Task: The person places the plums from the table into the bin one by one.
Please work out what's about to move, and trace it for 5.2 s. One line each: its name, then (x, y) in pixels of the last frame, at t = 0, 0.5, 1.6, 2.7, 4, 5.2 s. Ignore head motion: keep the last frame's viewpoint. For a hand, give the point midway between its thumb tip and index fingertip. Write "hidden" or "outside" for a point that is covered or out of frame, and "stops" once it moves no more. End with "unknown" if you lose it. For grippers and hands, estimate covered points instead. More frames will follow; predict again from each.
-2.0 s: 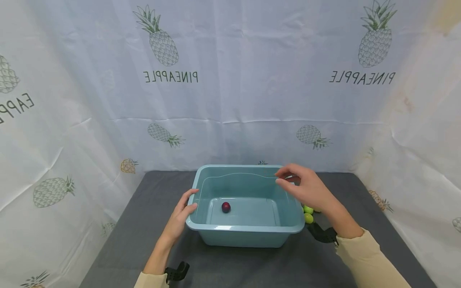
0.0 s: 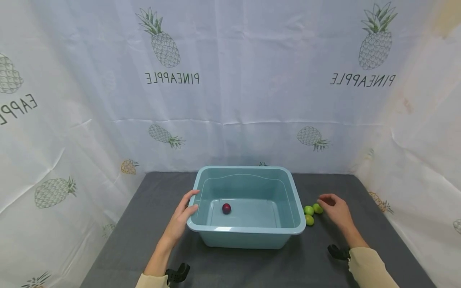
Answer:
green plum: (318, 208) (317, 208) (320, 204) (313, 197) (301, 182) (274, 169)
right hand: (322, 201) (322, 205) (322, 204) (314, 195) (301, 182) (272, 168)

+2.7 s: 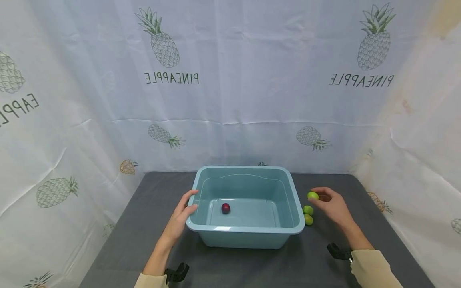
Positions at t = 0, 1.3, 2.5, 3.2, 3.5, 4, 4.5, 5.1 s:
green plum: (313, 197) (301, 182) (274, 168) (259, 165) (253, 161) (242, 162) (235, 172) (234, 181)
right hand: (313, 195) (301, 181) (272, 168) (257, 165) (250, 162) (238, 163) (231, 173) (229, 183)

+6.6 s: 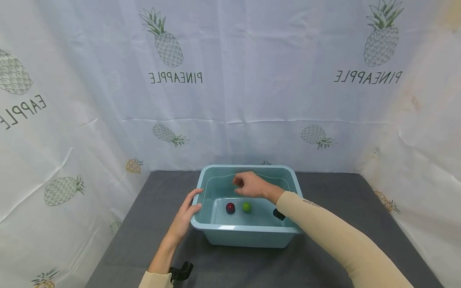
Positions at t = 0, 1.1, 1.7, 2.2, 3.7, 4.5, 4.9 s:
right hand: (233, 189) (242, 179) (264, 182) (287, 182) (317, 194) (316, 204) (314, 208)

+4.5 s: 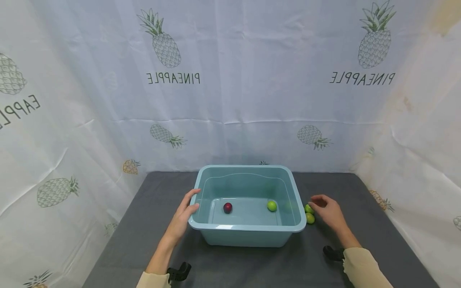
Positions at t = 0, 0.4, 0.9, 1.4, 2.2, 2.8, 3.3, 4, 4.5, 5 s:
green plum: (309, 209) (309, 209) (310, 208) (312, 204) (312, 197) (311, 191) (308, 185) (297, 175) (284, 167) (267, 161)
right hand: (313, 203) (311, 207) (311, 208) (312, 203) (313, 196) (311, 191) (307, 185) (296, 175) (282, 168) (266, 163)

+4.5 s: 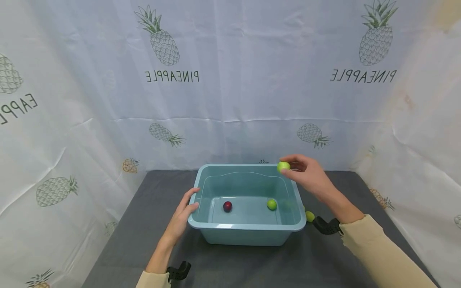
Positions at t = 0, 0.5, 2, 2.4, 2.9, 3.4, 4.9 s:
green plum: (284, 167) (266, 161) (236, 169) (233, 176) (229, 180) (228, 187) (211, 216)
right hand: (282, 167) (265, 162) (234, 170) (230, 178) (226, 183) (224, 190) (233, 167)

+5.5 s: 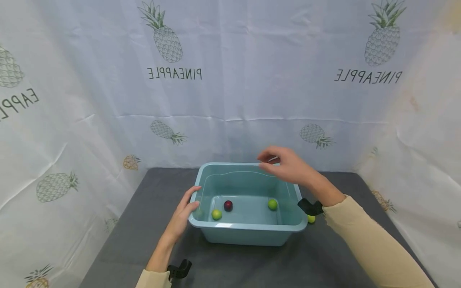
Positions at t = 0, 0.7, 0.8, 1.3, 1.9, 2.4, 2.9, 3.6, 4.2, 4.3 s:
right hand: (259, 164) (290, 175) (294, 177) (306, 190) (311, 202) (313, 209) (312, 216) stops

